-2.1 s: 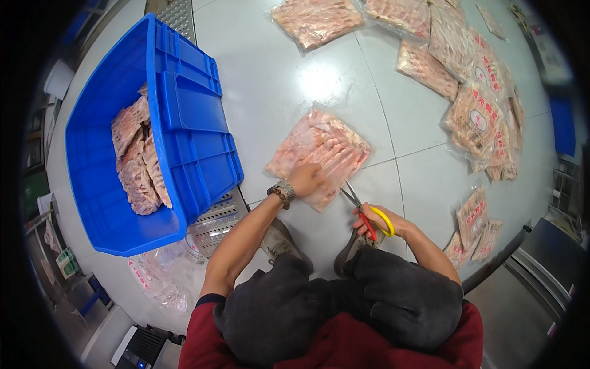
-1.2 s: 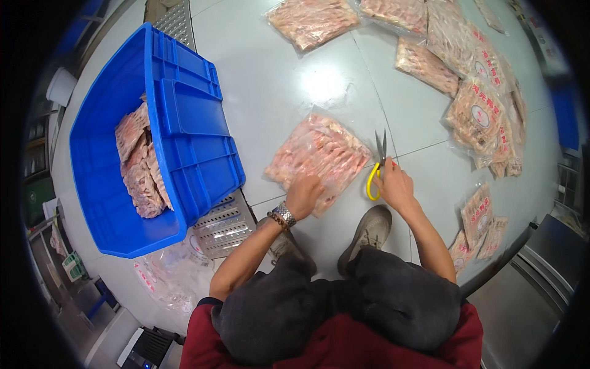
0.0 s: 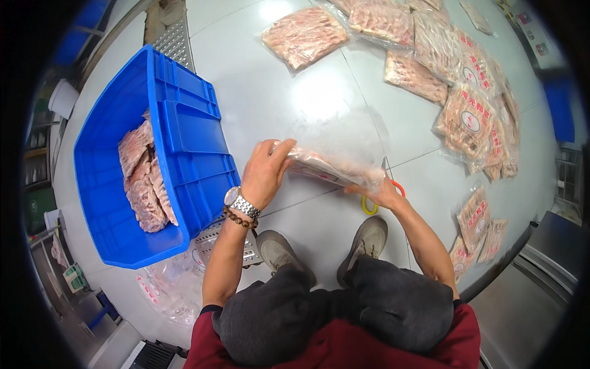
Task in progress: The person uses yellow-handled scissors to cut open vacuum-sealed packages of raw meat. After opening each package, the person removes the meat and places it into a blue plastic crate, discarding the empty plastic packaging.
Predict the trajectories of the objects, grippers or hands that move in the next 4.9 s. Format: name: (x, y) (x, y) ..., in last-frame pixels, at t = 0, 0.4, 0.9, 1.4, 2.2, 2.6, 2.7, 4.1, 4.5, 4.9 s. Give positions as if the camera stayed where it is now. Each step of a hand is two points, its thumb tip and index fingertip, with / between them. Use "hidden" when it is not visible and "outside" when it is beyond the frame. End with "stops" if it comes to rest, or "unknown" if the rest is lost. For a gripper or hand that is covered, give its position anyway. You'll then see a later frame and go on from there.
yellow and red handled scissors: (385, 187) (385, 187) (385, 187) (385, 187) (385, 187) (382, 187) (375, 184) (335, 189) (332, 209) (328, 209)
pink frozen meat slab: (330, 170) (339, 170) (343, 172) (386, 144) (139, 205) stops
clear plastic meat bag: (332, 162) (314, 168) (271, 236) (276, 212) (184, 300) (177, 290) stops
pale frozen meat slab: (466, 121) (466, 121) (466, 121) (466, 121) (466, 121) (466, 121) (466, 121) (306, 150) (305, 144) (308, 143)
clear plastic bag with red print: (466, 121) (466, 121) (466, 121) (466, 121) (466, 121) (466, 121) (466, 121) (306, 150) (305, 144) (308, 143)
left hand: (285, 162)/(292, 143) (282, 174)/(285, 152) (284, 176)/(287, 169) (257, 218)/(256, 220) (187, 327)/(189, 329) (245, 272)/(239, 265) (265, 249)/(262, 240) (279, 180)/(256, 161) (300, 190)/(283, 193) (308, 191)/(299, 193)
right hand: (351, 189)/(349, 170) (371, 165)/(358, 158) (339, 206)/(346, 187) (418, 153)/(414, 135) (263, 158)/(256, 143) (379, 204)/(385, 181) (375, 200)/(382, 176) (334, 190)/(334, 176) (336, 193)/(321, 215) (328, 200)/(321, 215)

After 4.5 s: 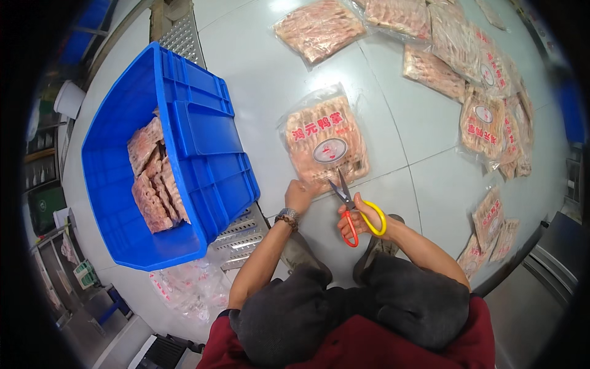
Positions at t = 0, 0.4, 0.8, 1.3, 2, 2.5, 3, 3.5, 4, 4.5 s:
yellow and red handled scissors: (352, 208) (348, 207) (346, 178) (373, 146) (361, 214) (357, 202) (350, 172) (381, 210) (382, 218) (371, 208)
pale frozen meat slab: (325, 140) (327, 140) (328, 140) (342, 175) (347, 185) (351, 185) (355, 186) (339, 168) stops
clear plastic bag with red print: (325, 140) (327, 140) (328, 140) (342, 175) (347, 185) (351, 185) (355, 186) (339, 168) stops
left hand: (318, 186)/(301, 190) (327, 188)/(318, 189) (338, 191)/(332, 186) (331, 222)/(329, 211) (313, 186)/(310, 177) (325, 188)/(325, 178) (327, 176)/(322, 172) (333, 187)/(336, 167) (340, 194)/(337, 183) (342, 193)/(340, 188)
right hand: (356, 192)/(341, 214) (348, 199)/(340, 213) (343, 173)/(339, 187) (370, 131)/(359, 149) (354, 209)/(350, 223) (351, 204)/(353, 206) (344, 158)/(342, 179) (379, 204)/(377, 218) (379, 217)/(378, 226) (368, 213)/(368, 213)

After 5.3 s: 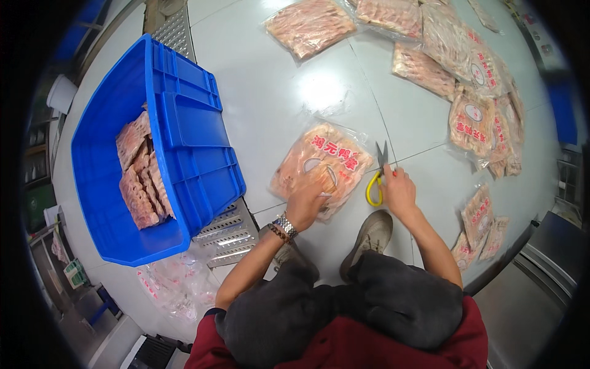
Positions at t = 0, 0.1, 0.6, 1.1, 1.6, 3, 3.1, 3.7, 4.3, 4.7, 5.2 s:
yellow and red handled scissors: (381, 174) (355, 213) (355, 213) (355, 213) (355, 213) (355, 213) (355, 213) (355, 213) (382, 177) (384, 180) (458, 153)
pale frozen meat slab: (323, 170) (322, 170) (310, 171) (328, 152) (345, 186) (348, 115) (324, 100) (142, 127) stops
clear plastic bag with red print: (323, 170) (322, 170) (326, 191) (331, 173) (301, 227) (263, 220) (261, 223) (203, 263) (191, 284) hidden hidden
left hand: (325, 197)/(323, 193) (325, 199)/(324, 195) (323, 241)/(321, 239) (284, 176)/(298, 151) (317, 194)/(324, 175) (253, 214)/(251, 214) (247, 219)/(246, 218) (192, 287)/(197, 285) (254, 252)/(251, 245) (305, 197)/(307, 190) (318, 207)/(319, 201)
right hand: (381, 184)/(383, 166) (364, 187)/(358, 168) (349, 176)/(342, 161) (369, 171)/(364, 156) (356, 192)/(357, 181) (385, 119)/(391, 94) (367, 96)/(371, 74) (187, 110)/(172, 95) (376, 193)/(387, 168) (382, 192)/(387, 173) (452, 159)/(458, 151)

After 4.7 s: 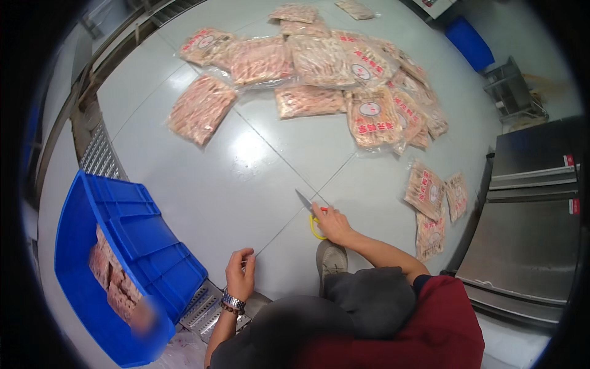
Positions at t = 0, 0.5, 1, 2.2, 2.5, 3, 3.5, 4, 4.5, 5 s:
yellow and red handled scissors: (314, 214) (370, 156) (350, 182) (317, 228) (321, 228) (312, 231) (256, 216) (292, 225) (268, 220) (303, 239)
frozen meat half slab: (372, 115) (373, 116) (352, 152) (252, 202) (252, 203) (252, 203) (270, 205) (268, 210) (274, 204) (265, 226)
frozen meat half slab: (372, 115) (373, 116) (352, 152) (261, 225) (261, 226) (260, 226) (283, 232) (281, 233) (289, 228) (289, 224)
clear plastic bag with red print: (372, 115) (373, 116) (350, 153) (255, 212) (255, 213) (254, 213) (274, 220) (274, 221) (281, 217) (276, 226)
left hand: (253, 258)/(252, 252) (269, 262)/(268, 256) (272, 255)/(269, 246) (247, 241)/(225, 228) (247, 242)/(226, 228) (248, 242)/(227, 227) (272, 252)/(252, 242) (266, 231)/(245, 213) (260, 228)/(253, 218) (262, 249)/(248, 244)
right hand: (323, 223)/(318, 205) (370, 162)/(374, 152) (351, 185)/(351, 180) (313, 235)/(319, 234) (315, 232)/(325, 235) (310, 242)/(314, 231) (254, 224)/(261, 221) (290, 230)/(297, 232) (261, 225)/(267, 222) (297, 235)/(303, 246)

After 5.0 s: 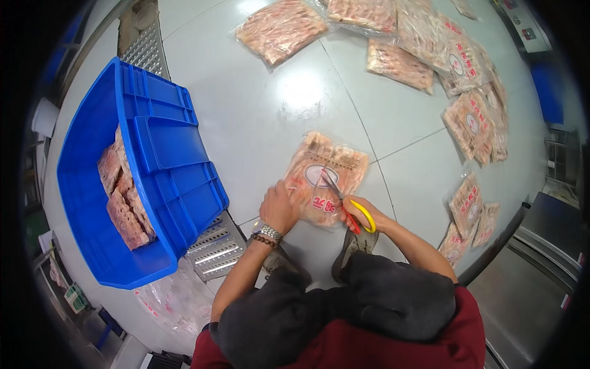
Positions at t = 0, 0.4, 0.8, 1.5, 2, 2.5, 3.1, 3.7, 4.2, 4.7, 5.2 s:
yellow and red handled scissors: (347, 203) (345, 187) (332, 179) (373, 154) (326, 182) (307, 163) (380, 151) stops
frozen meat half slab: (313, 175) (316, 175) (316, 175) (312, 182) (311, 183) (316, 187) (312, 187) (311, 185) (311, 197) (309, 201) (321, 198)
frozen meat half slab: (341, 183) (343, 182) (345, 182) (342, 185) (340, 182) (343, 185) (341, 186) (341, 191) (337, 207) (331, 218) (335, 220)
clear plastic bag with red print: (325, 180) (327, 180) (328, 180) (326, 185) (325, 184) (328, 187) (325, 188) (327, 189) (322, 203) (320, 216) (325, 220)
left hand: (296, 197)/(283, 188) (299, 177)/(297, 173) (300, 177)/(299, 175) (299, 174)/(290, 172) (301, 180)/(296, 175) (298, 180)/(297, 177) (292, 172)/(284, 174) (297, 168)/(290, 170) (292, 176)/(290, 178) (298, 185)/(302, 182) (287, 191)/(290, 188)
right hand: (341, 196)/(341, 210) (338, 184)/(335, 195) (323, 181)/(330, 174) (365, 163)/(374, 153) (323, 193)/(322, 185) (301, 163)/(310, 169) (342, 158)/(343, 137) (314, 156)/(311, 150) (323, 160)/(322, 168) (320, 189)/(308, 172) (350, 186)/(362, 169)

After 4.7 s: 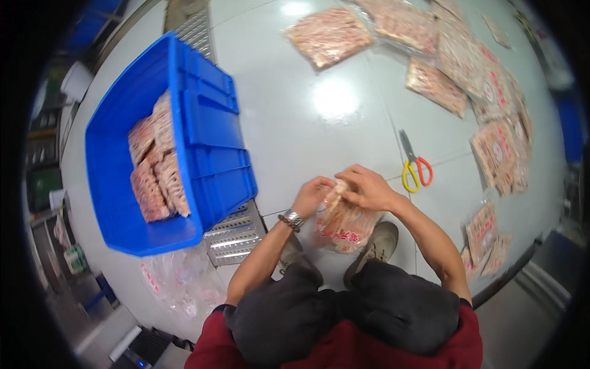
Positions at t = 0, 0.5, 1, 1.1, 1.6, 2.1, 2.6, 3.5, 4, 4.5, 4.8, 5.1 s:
yellow and red handled scissors: (414, 163) (414, 163) (414, 163) (414, 163) (414, 163) (414, 163) (414, 163) (414, 163) (414, 163) (414, 163) (410, 166) (397, 157)
frozen meat half slab: (336, 205) (375, 190) (133, 128) stops
frozen meat half slab: (356, 223) (363, 224) (366, 216) (366, 218) (365, 218) (366, 218) (358, 205) (190, 146) (151, 140) stops
clear plastic bag with red print: (346, 220) (335, 233) (335, 228) (336, 229) (341, 224) (349, 229) (331, 222) (356, 160) (283, 205) (213, 247) (174, 279) (177, 282)
left hand: (329, 187)/(334, 185) (316, 192)/(319, 190) (337, 198)/(326, 183) (339, 205)/(329, 189) (356, 203)/(345, 193) (354, 207)/(350, 198) (348, 199)/(339, 180) (106, 198)/(110, 173) (210, 263)/(202, 233) (235, 245)/(237, 240) (201, 286)/(186, 265) (265, 248)/(259, 234)
right hand: (351, 193)/(342, 175) (384, 191)/(397, 178) (244, 134)/(243, 123) (305, 175)/(302, 168) (374, 196)/(363, 174) (384, 209)/(387, 198) (371, 188)/(369, 186) (407, 134)/(402, 141) (343, 183)/(339, 175) (392, 173)/(394, 158) (407, 189)/(417, 171) (401, 178)/(406, 155)

